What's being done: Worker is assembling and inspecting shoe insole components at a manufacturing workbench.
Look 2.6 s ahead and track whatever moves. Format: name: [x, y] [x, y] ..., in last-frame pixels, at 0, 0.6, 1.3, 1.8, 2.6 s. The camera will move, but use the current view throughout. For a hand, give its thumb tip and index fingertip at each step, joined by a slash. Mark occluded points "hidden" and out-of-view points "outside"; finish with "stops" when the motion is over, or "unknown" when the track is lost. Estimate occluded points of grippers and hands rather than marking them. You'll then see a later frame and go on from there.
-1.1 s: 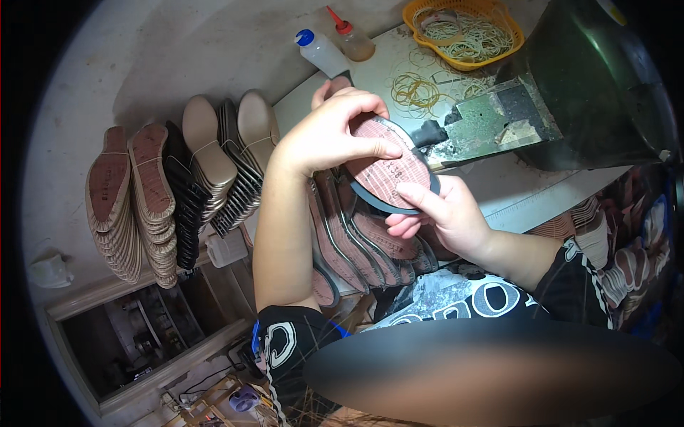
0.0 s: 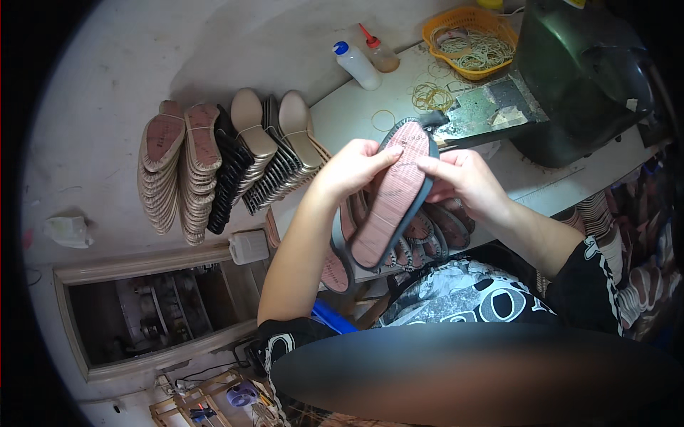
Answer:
pink insole with black edging: [393, 194] [422, 183] [408, 146] [395, 135] [389, 199]
left hand: [398, 153]/[395, 168] [408, 155]/[392, 170] [382, 113]/[370, 134] [396, 135]/[386, 115] [406, 165]/[379, 180]
right hand: [425, 161]/[417, 177] [423, 176]/[420, 184] [423, 187]/[417, 204] [419, 155]/[404, 169] [422, 149]/[410, 182]

